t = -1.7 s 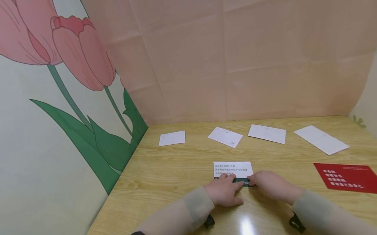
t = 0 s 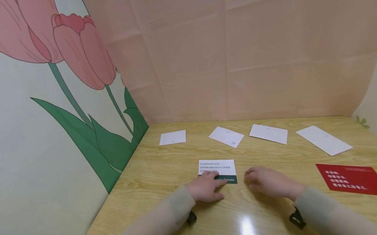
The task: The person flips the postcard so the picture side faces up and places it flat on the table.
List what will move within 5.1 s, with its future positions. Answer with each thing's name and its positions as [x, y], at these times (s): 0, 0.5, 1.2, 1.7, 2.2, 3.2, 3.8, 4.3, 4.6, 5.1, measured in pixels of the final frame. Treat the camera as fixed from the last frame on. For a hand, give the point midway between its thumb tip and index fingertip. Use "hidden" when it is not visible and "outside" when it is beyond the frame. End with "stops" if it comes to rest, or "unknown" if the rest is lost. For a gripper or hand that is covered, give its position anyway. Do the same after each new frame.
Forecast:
white and green postcard: [217, 171] [198, 168] [178, 165] [166, 165] [159, 165] [154, 167] stops
red postcard with white back: [226, 137] [226, 137] [226, 137] [226, 137] [226, 136] [227, 147] [233, 166] [234, 174] stops
left hand: [234, 190] [214, 185] [190, 180] [177, 178] [169, 177] [163, 179] [160, 180] [189, 176] [215, 173] [231, 169]
right hand: [254, 185] [255, 180] [249, 164] [243, 158] [237, 150] [241, 163] [254, 186] [257, 195] [257, 196] unknown

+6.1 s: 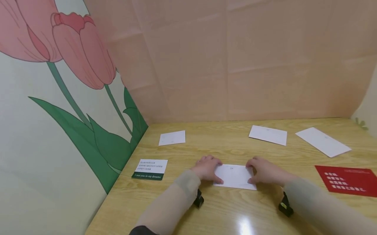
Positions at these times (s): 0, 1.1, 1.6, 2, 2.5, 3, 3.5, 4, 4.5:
red postcard with white back: [235, 177] [234, 177] [234, 177] [234, 176] [234, 172] [234, 166] [233, 163] [233, 166] [233, 169]
left hand: [230, 174] [227, 172] [226, 170] [227, 167] [226, 163] [226, 160] [225, 162] [225, 167] [225, 173]
right hand: [253, 176] [253, 174] [253, 173] [253, 169] [253, 164] [255, 160] [256, 161] [257, 169] [258, 176]

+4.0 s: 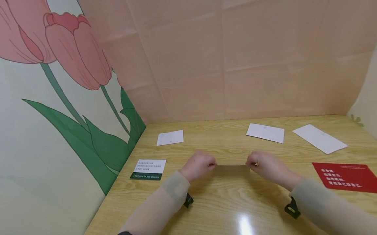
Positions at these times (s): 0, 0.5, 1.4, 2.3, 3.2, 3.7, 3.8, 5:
red postcard with white back: [231, 165] [231, 168] [231, 173] [232, 174] [232, 173] [224, 167] [224, 167] [219, 161]
left hand: [223, 166] [223, 172] [226, 183] [225, 187] [243, 192] [236, 184] unknown
right hand: [255, 167] [256, 174] [255, 185] [256, 188] [254, 190] [252, 183] [252, 180] [269, 143]

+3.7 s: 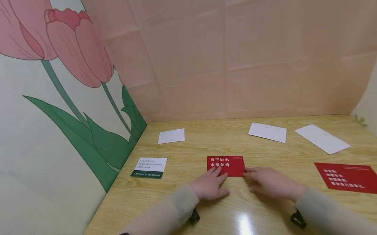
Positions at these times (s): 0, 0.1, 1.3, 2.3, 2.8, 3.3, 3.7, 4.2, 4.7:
red postcard with white back: [226, 166] [225, 166] [221, 160] [212, 146] [208, 141] stops
blue postcard with white back: [267, 133] [267, 133] [268, 131] [264, 142] [259, 150] [251, 161] [243, 170] [240, 174] [239, 176]
right hand: [253, 183] [254, 180] [270, 142] [269, 156] [266, 168] [260, 181] [253, 192] [248, 199] [246, 199]

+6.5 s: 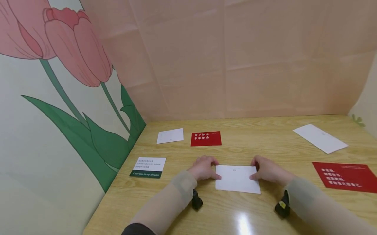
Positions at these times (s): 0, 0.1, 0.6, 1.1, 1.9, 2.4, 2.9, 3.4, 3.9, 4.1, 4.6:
blue postcard with white back: [237, 179] [237, 179] [237, 178] [237, 176] [236, 166] [235, 164] [234, 168] [235, 172] [236, 176] stops
left hand: [227, 172] [227, 173] [229, 170] [229, 167] [228, 159] [225, 163] [226, 172] [227, 181] [226, 189] [227, 190] [228, 196]
right hand: [258, 173] [257, 173] [256, 171] [256, 167] [256, 159] [258, 163] [260, 173] [260, 183] [261, 192] [260, 191] [258, 194]

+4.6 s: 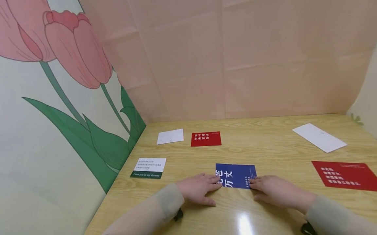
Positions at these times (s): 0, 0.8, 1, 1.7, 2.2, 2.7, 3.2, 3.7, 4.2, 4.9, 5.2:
blue postcard with white back: [236, 176] [240, 169] [241, 170] [244, 179] [244, 178] [244, 178] [246, 175] [249, 165] [252, 152] [254, 142] [254, 141]
left hand: [228, 195] [233, 188] [234, 187] [237, 174] stops
right hand: [258, 193] [252, 189] [252, 189] [245, 204] [250, 209] [257, 211] [259, 206] [260, 191] [260, 173] [261, 162] [261, 162]

